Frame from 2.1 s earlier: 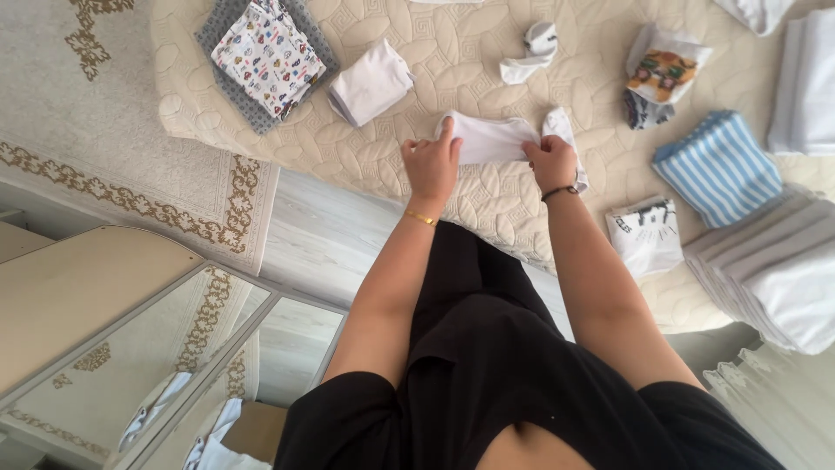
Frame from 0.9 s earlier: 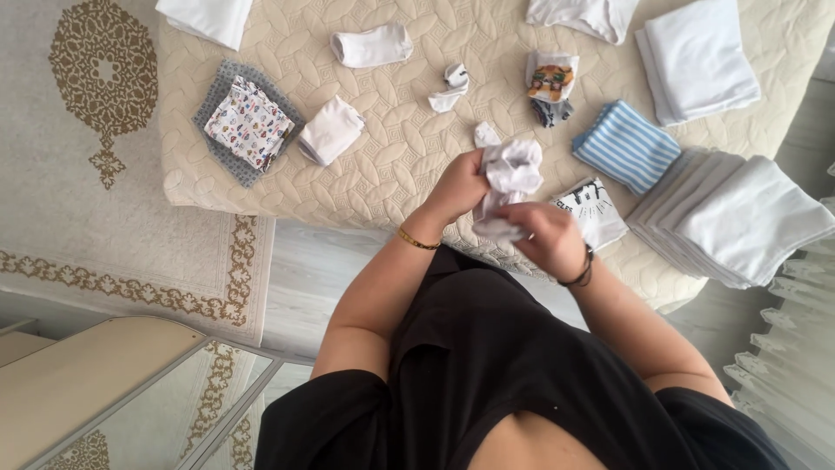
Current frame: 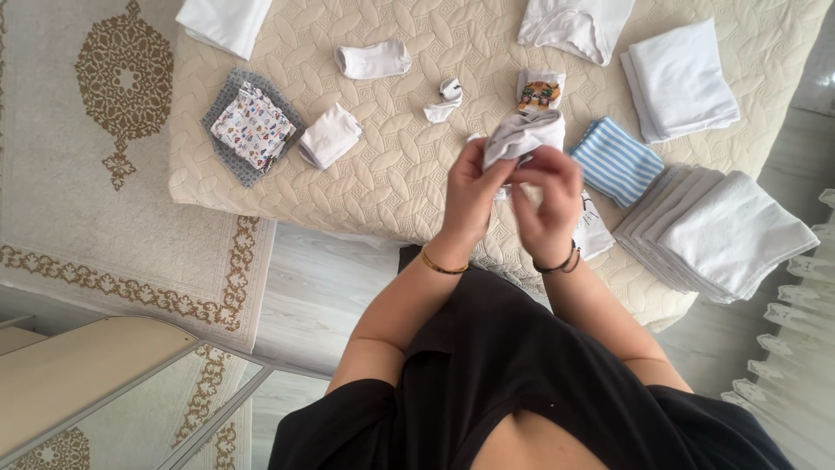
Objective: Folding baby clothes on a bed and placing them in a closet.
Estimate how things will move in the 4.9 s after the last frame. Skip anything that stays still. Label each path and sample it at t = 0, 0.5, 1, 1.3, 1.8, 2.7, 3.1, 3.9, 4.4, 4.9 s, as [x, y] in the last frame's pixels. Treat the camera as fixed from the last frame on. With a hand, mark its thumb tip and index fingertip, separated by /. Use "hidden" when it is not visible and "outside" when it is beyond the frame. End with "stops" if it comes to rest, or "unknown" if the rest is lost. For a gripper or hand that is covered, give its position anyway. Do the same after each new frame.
pair of pale white socks: [522, 138] [520, 146] [567, 181] [557, 171] [553, 164] [519, 140] [493, 137] [501, 120] [505, 69] [504, 70]
small white sock with dark mark: [445, 101] [445, 101] [445, 101] [445, 101] [445, 101] [445, 101] [445, 101] [445, 101] [452, 95] [458, 132]
left hand: [512, 162]/[509, 146] [512, 152]/[508, 128] [513, 159]/[570, 159] [519, 148]/[553, 151] [507, 141]/[515, 138] [475, 129]/[495, 133] [480, 140]/[484, 125] [492, 107]/[491, 114] [442, 104]/[433, 89] [470, 152]/[469, 148]
right hand: [514, 185]/[524, 173] [556, 166]/[556, 158] [543, 171]/[529, 168] [622, 146]/[571, 141] [596, 159]/[587, 147] [520, 159]/[535, 147] [506, 161]/[512, 154] [524, 115]/[513, 116] [505, 79]/[508, 86] [474, 135]/[475, 134]

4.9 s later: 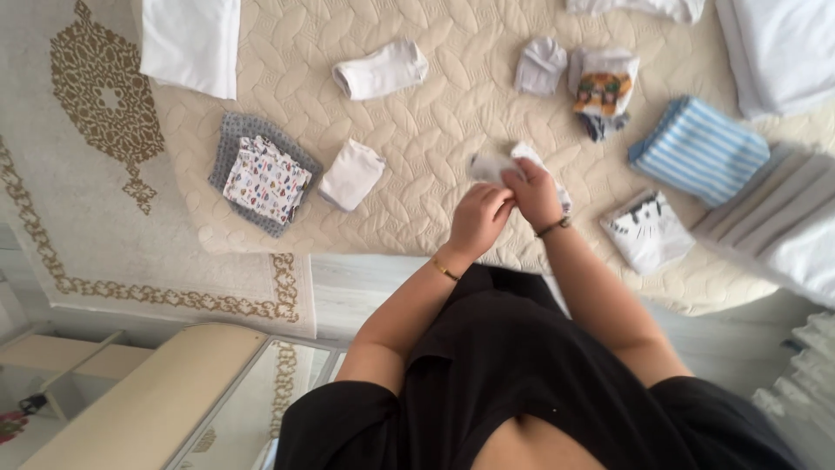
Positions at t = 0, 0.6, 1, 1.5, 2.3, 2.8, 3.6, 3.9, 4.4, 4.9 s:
small white sock with dark mark: [493, 168] [530, 261] [529, 250] [509, 227] [441, 179] [440, 192] stops
white ankle sock: [532, 162] [532, 162] [532, 162] [532, 162] [535, 166] [510, 204] [587, 269] [553, 237] [466, 164] [380, 73]
left hand: [514, 206]/[511, 201] [509, 252]/[497, 244] [481, 251]/[481, 246] [473, 217]/[486, 209] [418, 179]/[412, 186] [499, 191]/[492, 190] [537, 293]/[536, 265] [501, 243]/[495, 236] [417, 165]/[418, 167] [335, 76]/[334, 83]
right hand: [513, 170]/[512, 164] [553, 261]/[568, 254] [550, 233]/[557, 229] [508, 236]/[506, 228] [517, 184]/[523, 174] [518, 226]/[525, 222] [653, 221]/[649, 223] [620, 207]/[617, 209] [506, 129]/[508, 133] [411, 57]/[425, 52]

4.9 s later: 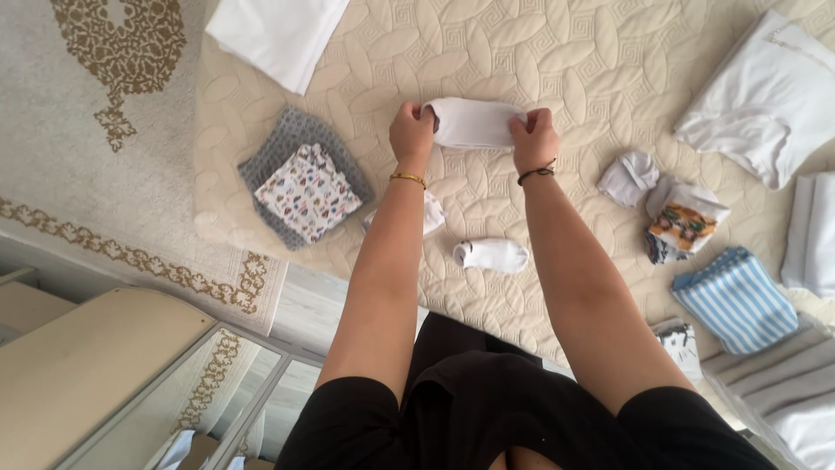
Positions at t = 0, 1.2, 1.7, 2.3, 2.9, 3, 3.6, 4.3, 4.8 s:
small white sock with dark mark: [492, 255] [492, 255] [492, 255] [492, 255] [492, 255] [492, 255] [492, 255] [496, 255] [510, 248]
white ankle sock: [475, 123] [670, 435] [715, 451] [688, 465] outside outside outside [657, 195] [663, 154]
white ankle sock: hidden [670, 436] [716, 453] [689, 467] outside outside outside [657, 195] [663, 154]
left hand: [427, 108]/[422, 114] [641, 415]/[652, 396] outside/[690, 435] [680, 450]/[686, 430] outside outside [627, 444]/[648, 460] [480, 259]/[457, 252] [498, 242]/[490, 233]
right hand: [513, 120]/[527, 120] [683, 449]/[717, 458] [689, 464]/[726, 468] outside outside outside [726, 469]/[723, 453] [644, 220]/[656, 212] [535, 250]/[544, 215]

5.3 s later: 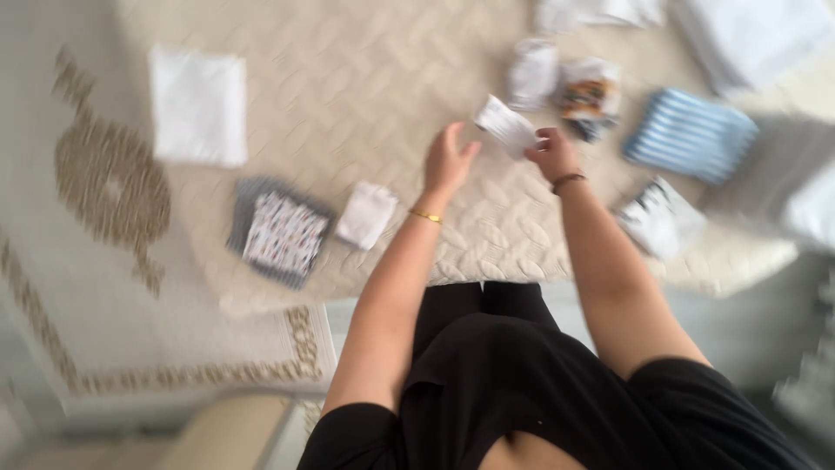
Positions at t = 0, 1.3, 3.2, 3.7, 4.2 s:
small white sock with dark mark: [506, 127] [526, 111] [526, 111] hidden hidden
folded blue and white striped garment: [690, 134] [725, 115] outside outside outside
left hand: [477, 145]/[461, 127] [686, 98]/[660, 104] outside outside outside
right hand: [528, 153]/[535, 138] [757, 117]/[741, 114] outside outside outside

